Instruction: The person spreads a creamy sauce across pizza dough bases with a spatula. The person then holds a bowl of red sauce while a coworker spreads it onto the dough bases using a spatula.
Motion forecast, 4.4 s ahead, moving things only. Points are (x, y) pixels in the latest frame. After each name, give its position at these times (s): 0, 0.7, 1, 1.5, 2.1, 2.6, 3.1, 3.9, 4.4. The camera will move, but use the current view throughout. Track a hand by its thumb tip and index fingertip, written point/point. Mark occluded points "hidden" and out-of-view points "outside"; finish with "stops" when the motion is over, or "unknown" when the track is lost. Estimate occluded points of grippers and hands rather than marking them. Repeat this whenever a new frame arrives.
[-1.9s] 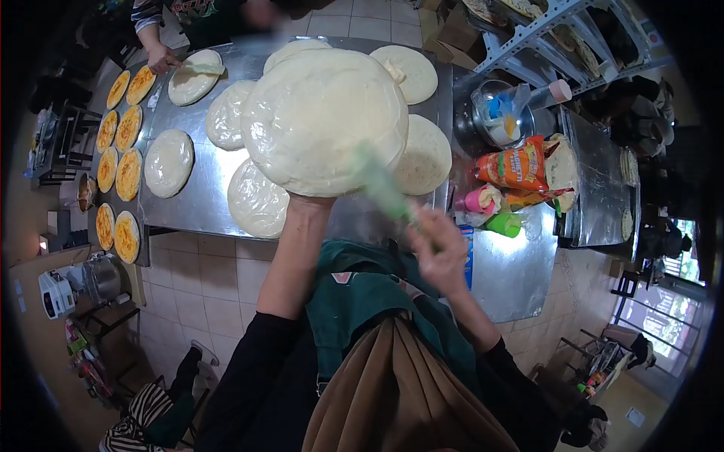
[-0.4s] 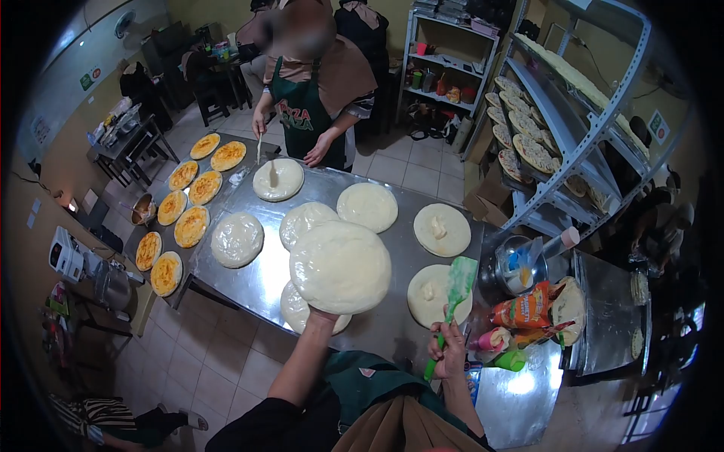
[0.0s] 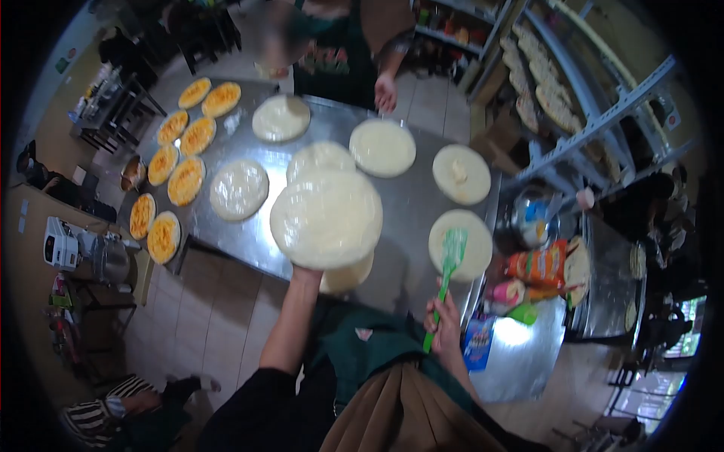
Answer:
green spatula: (446, 277) (399, 296) (414, 294) (478, 291) (498, 290) (496, 277) (493, 276) (462, 275) (425, 272)
round pizza dough base: (326, 218) (311, 222) (328, 231) (384, 230) (398, 218) (403, 207) stops
left hand: (285, 227)/(305, 206) (272, 212)/(297, 200) (293, 219)/(319, 210) (361, 216)/(383, 210) (379, 205)/(395, 197) (385, 210)/(398, 201) (384, 225)/(390, 222) (247, 270)/(258, 263) (267, 261)/(263, 264)
right hand: (438, 301)/(440, 282) (387, 317)/(387, 303) (403, 314)/(403, 300) (464, 312)/(461, 303) (485, 306)/(481, 298) (482, 297)/(478, 290) (479, 295)/(476, 288) (448, 299)/(445, 292) (411, 288)/(407, 282)

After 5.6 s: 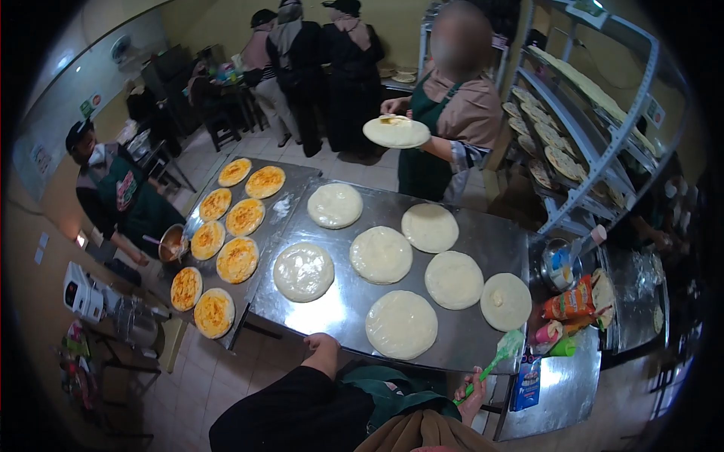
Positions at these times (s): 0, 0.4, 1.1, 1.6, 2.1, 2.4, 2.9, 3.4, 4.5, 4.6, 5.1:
green spatula: (491, 365) (485, 359) (482, 350) (479, 344) (458, 308) (438, 302) (425, 330) (435, 326) (426, 315) (432, 312) (416, 312)
right hand: (480, 373)/(478, 368) (476, 365)/(473, 360) (469, 361)/(467, 356) (468, 356)/(464, 352) (451, 334)/(446, 325) (436, 327)/(430, 318) (424, 356)/(418, 349) (431, 353)/(428, 344) (421, 343)/(417, 333) (425, 341)/(422, 331) (410, 341)/(407, 331)

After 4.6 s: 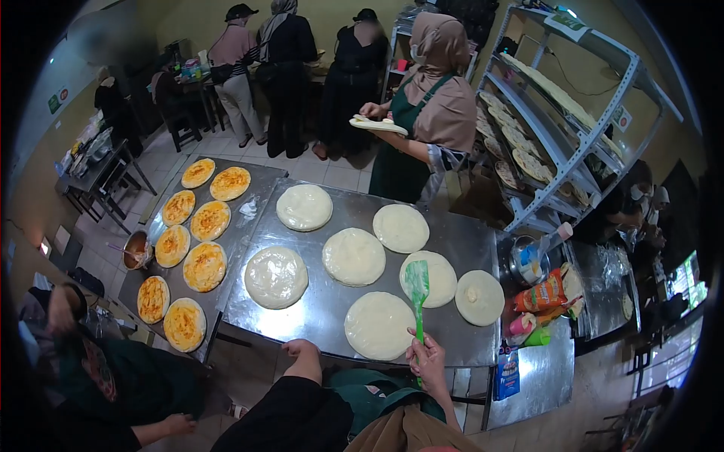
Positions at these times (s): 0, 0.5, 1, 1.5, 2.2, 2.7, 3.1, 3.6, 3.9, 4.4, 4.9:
green spatula: (419, 312) (402, 313) (396, 314) (412, 314) (439, 304) (436, 310) (422, 318) (442, 329) (447, 335) (453, 332) (480, 357)
left hand: (314, 353)/(299, 354) (313, 356)/(299, 356) (316, 352)/(299, 353) (312, 354)/(299, 356) (306, 355)/(294, 351) (289, 342)/(291, 344) (283, 347)/(295, 344) (282, 344)/(295, 344) (290, 343)/(287, 345) (304, 351)/(292, 352) (303, 345)/(303, 350)
right hand: (415, 341)/(410, 331) (400, 342)/(395, 332) (394, 341)/(390, 330) (410, 340)/(404, 331) (434, 329)/(426, 326) (431, 328)/(425, 327) (422, 336)/(415, 332) (437, 345)/(431, 340) (439, 351)/(433, 346) (445, 352)/(438, 345) (471, 369)/(466, 363)

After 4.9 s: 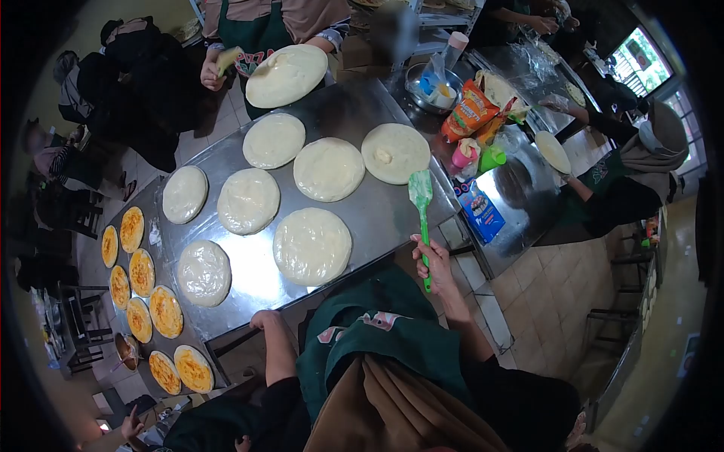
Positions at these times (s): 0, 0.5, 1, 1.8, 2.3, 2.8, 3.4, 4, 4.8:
green spatula: (424, 224) (430, 196) (439, 151) (427, 102) (441, 138) (458, 171) (454, 165) (395, 227) (461, 197)
round pizza dough base: (396, 154) (396, 154) (396, 154) (396, 151) (404, 160) (415, 174) hidden hidden hidden
left hand: (274, 308)/(278, 312) (281, 305)/(286, 303) (378, 197)/(382, 196) (378, 184)/(389, 182) (379, 177)/(386, 174) (394, 170)/(403, 166) unknown
right hand: (421, 243)/(413, 238) (430, 214)/(422, 211) (444, 172)/(436, 170) (457, 133)/(442, 128) (452, 157)/(445, 145) (472, 188)/(465, 178) (472, 191)/(463, 177) (437, 235)/(424, 216) (489, 217)/(482, 194)

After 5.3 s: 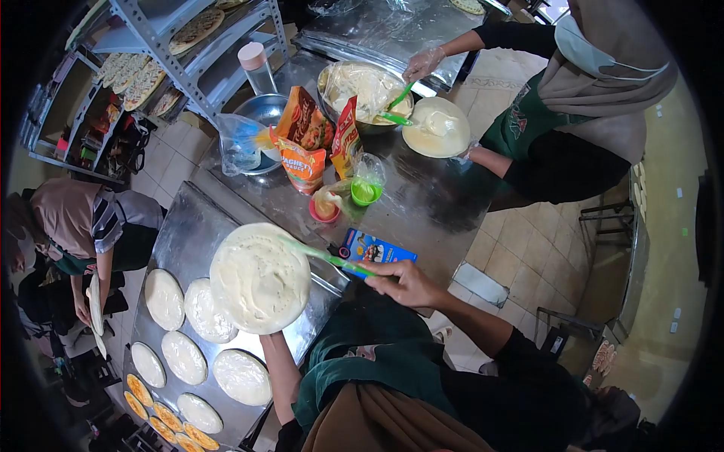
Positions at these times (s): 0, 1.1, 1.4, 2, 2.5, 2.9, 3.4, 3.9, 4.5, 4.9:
green spatula: (327, 258) (323, 255) (330, 248) (357, 240) (384, 273) (394, 318) (469, 274) (513, 170) (497, 154) (475, 128)
right hand: (369, 286)/(355, 269) (355, 275)/(343, 258) (361, 271)/(350, 254) (383, 264)/(373, 246) (405, 303)/(395, 284) (410, 344)/(401, 327) (474, 306)/(466, 286) (520, 190)/(511, 181) (507, 170)/(497, 164) (493, 146)/(485, 136)

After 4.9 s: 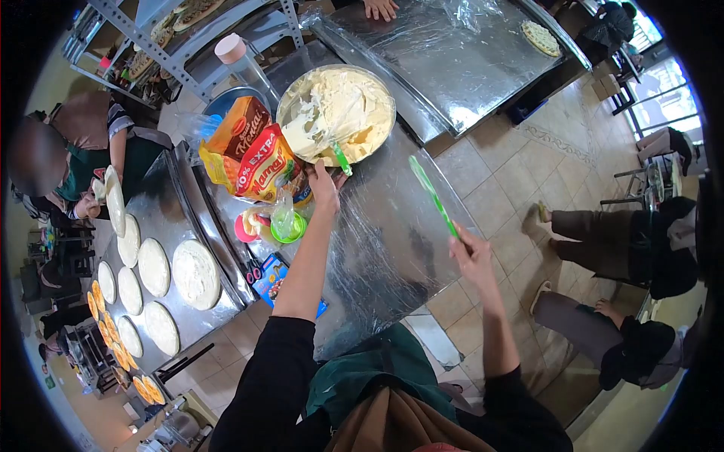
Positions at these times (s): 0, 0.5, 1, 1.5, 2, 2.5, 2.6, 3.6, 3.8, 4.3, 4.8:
green spatula: (440, 206) (391, 132) (373, 134) (374, 139) (394, 138) (399, 132) (404, 128) (200, 270) (214, 291) (209, 277) (215, 289)
left hand: (319, 160)/(318, 159) (317, 160)/(320, 159) (312, 166)/(319, 162) (311, 162)/(315, 157) (313, 163)/(315, 157) (327, 187)/(341, 184) (323, 221)/(344, 222) (188, 316)/(194, 309) (189, 318)/(195, 309) (182, 315)/(192, 305) (177, 285)/(187, 272)
right hand: (452, 240)/(451, 221) (421, 135)/(409, 130) (396, 132)/(385, 130) (396, 136)/(392, 140) (398, 135)/(397, 149) (419, 133)/(409, 145) (422, 132)/(408, 142) (221, 283)/(212, 269) (231, 300)/(222, 291) (221, 289)/(218, 278) (227, 304)/(224, 291)

